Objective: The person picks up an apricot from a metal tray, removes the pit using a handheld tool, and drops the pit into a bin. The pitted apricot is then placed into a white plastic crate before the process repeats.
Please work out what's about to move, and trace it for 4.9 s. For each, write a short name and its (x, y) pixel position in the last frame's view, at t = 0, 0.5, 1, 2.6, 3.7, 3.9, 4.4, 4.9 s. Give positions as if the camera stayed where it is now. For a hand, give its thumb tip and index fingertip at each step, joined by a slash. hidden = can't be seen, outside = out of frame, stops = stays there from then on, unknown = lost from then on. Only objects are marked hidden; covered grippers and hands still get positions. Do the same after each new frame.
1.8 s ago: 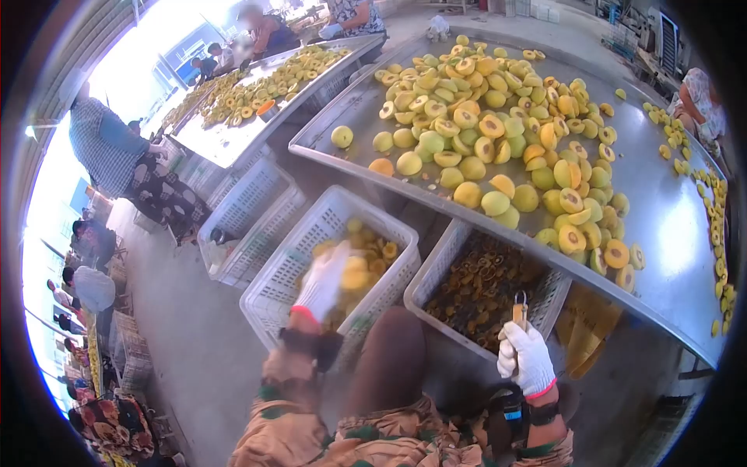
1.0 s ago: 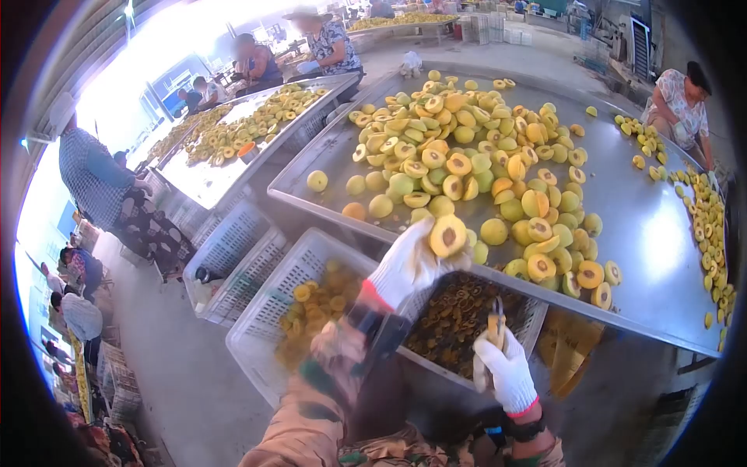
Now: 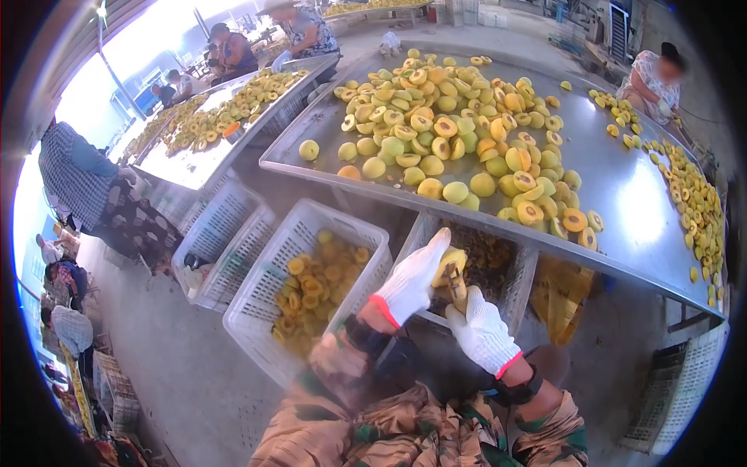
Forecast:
wooden-handled pitting tool: (456, 287) (455, 302) (452, 302) (490, 292) (489, 276) (468, 261) (452, 274) (442, 282)
yellow-green apricot half: (455, 191) (455, 191) (455, 191) (455, 191) (437, 188) (435, 227) (430, 252) (428, 255)
left hand: (449, 263)/(442, 240) (430, 233)/(462, 253) (448, 244)/(469, 269) (362, 232)/(343, 226) (420, 183)/(432, 174) (409, 216)/(427, 206) (412, 240)/(415, 230) (418, 246)/(420, 231)
right hand: (450, 310)/(466, 301) (443, 315)/(450, 312) (444, 321)/(450, 324) (485, 306)/(489, 308) (487, 286)/(479, 290) (469, 275)/(460, 280) (449, 286)/(444, 296) (433, 294)/(434, 301)

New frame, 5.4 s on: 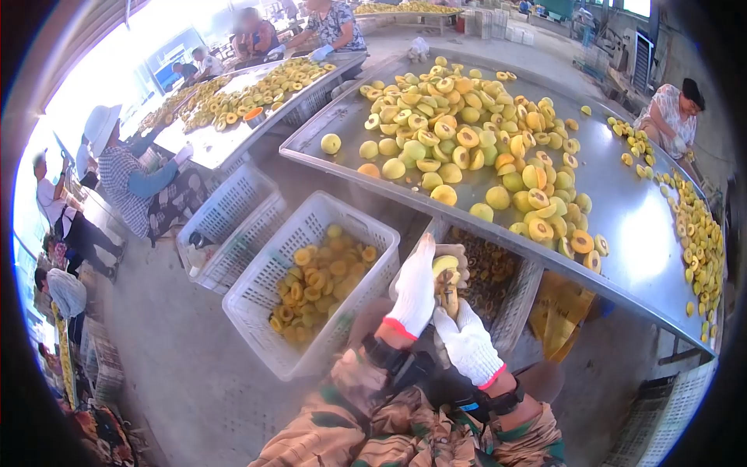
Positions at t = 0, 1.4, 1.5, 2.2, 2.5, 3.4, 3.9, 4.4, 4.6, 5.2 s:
wooden-handled pitting tool: (451, 298) (477, 289) (487, 287) (479, 278) (475, 292) (466, 300) (499, 294) (492, 302) (516, 300) (605, 237)
golden apricot half: (444, 195) (444, 195) (445, 200) (458, 244) (462, 264) (464, 278) (463, 277) (455, 285) (397, 267) hidden
left hand: (432, 239)/(457, 252) (440, 192)/(427, 180) (460, 195)/(445, 184) (435, 218)/(453, 220) (449, 238)/(464, 241) (448, 245)/(474, 261) (453, 244)/(474, 263) (450, 249)/(465, 270) (395, 240)/(405, 249) (299, 206)/(294, 210)
right hand: (438, 313)/(441, 317) (476, 301)/(472, 313) (484, 299)/(480, 310) (469, 293)/(468, 299) (462, 302)/(460, 311) (466, 316)/(457, 333) (498, 308)/(493, 316) (490, 312)/(502, 306) (512, 308)/(526, 305) (597, 242)/(600, 248)

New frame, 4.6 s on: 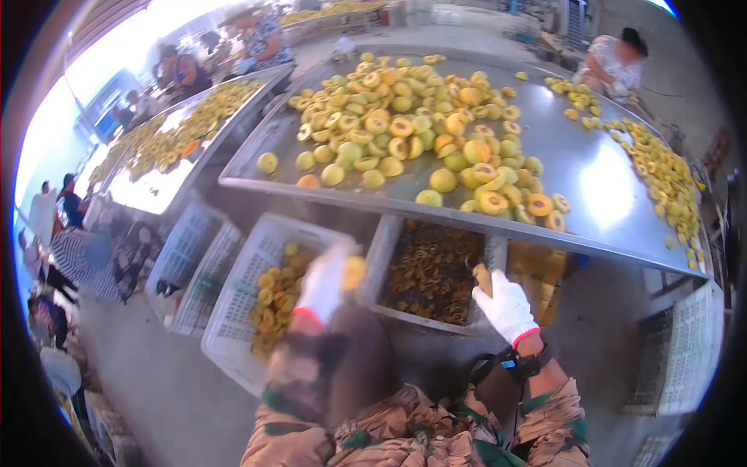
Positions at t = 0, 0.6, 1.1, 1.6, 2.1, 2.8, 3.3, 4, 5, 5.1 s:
wooden-handled pitting tool: (482, 278) (563, 194) (564, 152) (539, 119) (504, 116) (441, 115) (471, 105) (490, 188) (408, 256) (408, 261)
heap of apricot halves: (420, 128) (420, 128) (420, 128) (412, 135) (406, 145) (425, 168) (425, 147) (410, 144) stops
yellow apricot half: hidden hidden hidden hidden hidden hidden hidden (395, 131) (398, 228) (397, 232)
left hand: (343, 247)/(357, 254) (247, 233)/(244, 238) (247, 146)/(239, 151) (315, 106)/(301, 107) (342, 100)/(338, 97) (401, 121)/(397, 123) (406, 119)/(402, 114) (375, 120)/(398, 122) (369, 209)/(397, 210) (368, 211)/(399, 214)
right hand: (480, 287)/(494, 281) (555, 201)/(560, 206) (555, 155)/(557, 157) (531, 123)/(533, 130) (484, 92)/(485, 94) (441, 118)/(444, 126) (464, 109)/(463, 113) (488, 197)/(478, 191) (401, 274)/(411, 271) (401, 278)/(413, 275)

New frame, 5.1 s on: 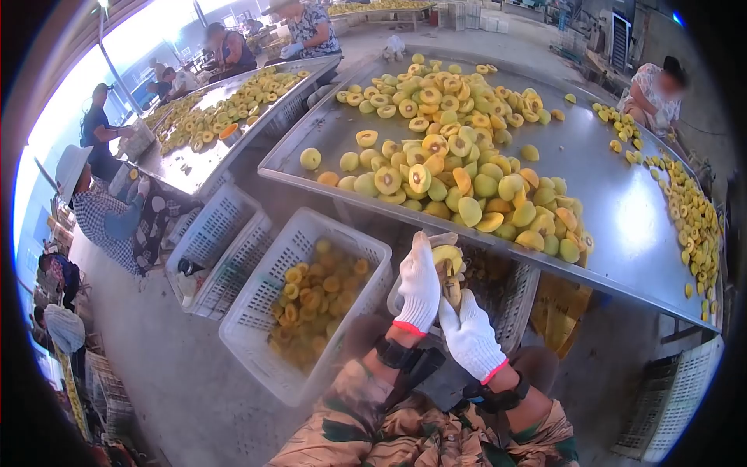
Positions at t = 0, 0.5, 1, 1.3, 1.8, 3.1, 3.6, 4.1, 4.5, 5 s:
wooden-handled pitting tool: (453, 290) (464, 290) (461, 297) (461, 302) (485, 297) (463, 289) (461, 304) (462, 312) (483, 304) (496, 298)
yellow apricot half: (447, 260) (457, 261) (459, 270) (463, 281) hidden hidden hidden hidden hidden hidden
yellow apricot half: hidden hidden hidden hidden hidden (452, 264) (460, 274) (464, 290) (403, 266) hidden
left hand: (421, 235)/(450, 240) (434, 236)/(463, 239) (437, 240)/(466, 252) (449, 244)/(478, 268) (359, 244)/(341, 238) (431, 248)/(444, 245) (446, 246)/(462, 260) (454, 249)/(469, 270) (397, 261)/(391, 249) (488, 227)/(482, 208)
right hand: (444, 306)/(454, 303) (452, 305)/(460, 303) (452, 314)/(463, 310) (458, 316)/(456, 329) (484, 308)/(481, 321) (450, 301)/(452, 307) (451, 320)/(456, 325) (456, 327)/(456, 338) (484, 321)/(482, 334) (491, 311)/(490, 322)

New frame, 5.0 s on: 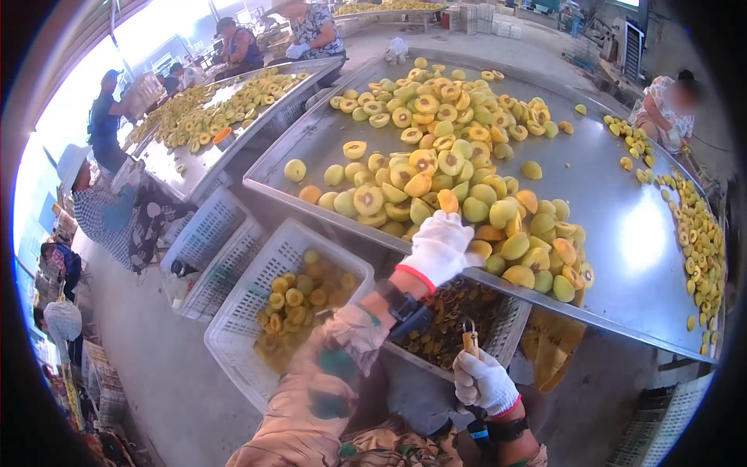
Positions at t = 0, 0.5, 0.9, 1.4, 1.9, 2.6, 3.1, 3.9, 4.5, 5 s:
wooden-handled pitting tool: (470, 341) (460, 338) (450, 343) (446, 346) (446, 354) (438, 354) (432, 356) stops
yellow apricot half: hidden (434, 284) (440, 312) (446, 318) (440, 322) (431, 318) (435, 321) (432, 327) (423, 335) (421, 338)
left hand: (471, 261)/(467, 237) (406, 259)/(447, 265) (412, 298)/(443, 291) (429, 307)/(443, 301) (431, 318)/(440, 301) (419, 315)/(429, 297) (423, 311)/(437, 304) (416, 319)/(429, 310) (412, 312)/(433, 312) (400, 308)/(428, 315)
right hand: (463, 356)/(461, 365) (446, 354)/(446, 356) (432, 354)/(431, 356) (430, 362)/(436, 362) (427, 365)/(430, 370) (421, 364)/(425, 371) (418, 373)/(425, 379) (417, 376)/(422, 379) (427, 374)/(435, 372) (420, 371)/(435, 365)

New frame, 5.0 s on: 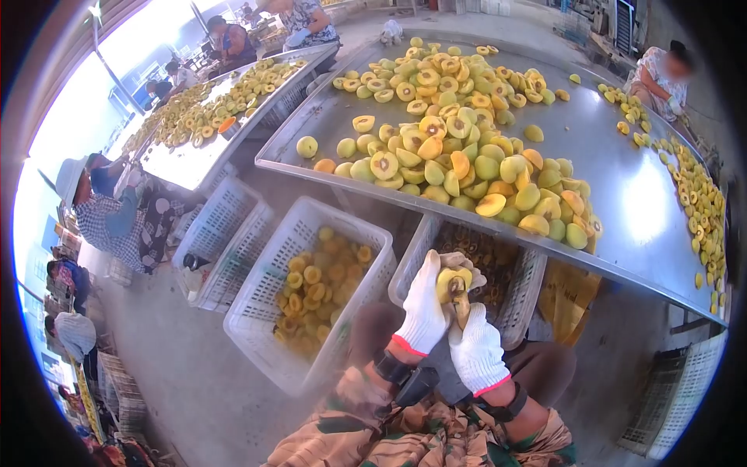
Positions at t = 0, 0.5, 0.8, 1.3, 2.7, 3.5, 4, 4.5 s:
wooden-handled pitting tool: (461, 307) (458, 314) (461, 307) (467, 314) (495, 286) (469, 283) (467, 291) (465, 298)
yellow-green apricot half: hidden hidden hidden hidden (424, 165) (460, 250) (466, 266) (456, 273)
left hand: (430, 254)/(457, 259) (444, 250)/(462, 267) (436, 243)/(466, 257) (439, 239)/(474, 266) (428, 171)/(427, 157) (446, 239)/(464, 233) (452, 249)/(461, 244) (435, 241)/(467, 254)
right hand: (453, 320)/(467, 314) (449, 327)/(463, 320) (449, 326)/(451, 323) (455, 334)/(457, 330) (485, 306)/(489, 310) (453, 300)/(455, 298) (455, 309)/(462, 308) (454, 316)/(467, 306)

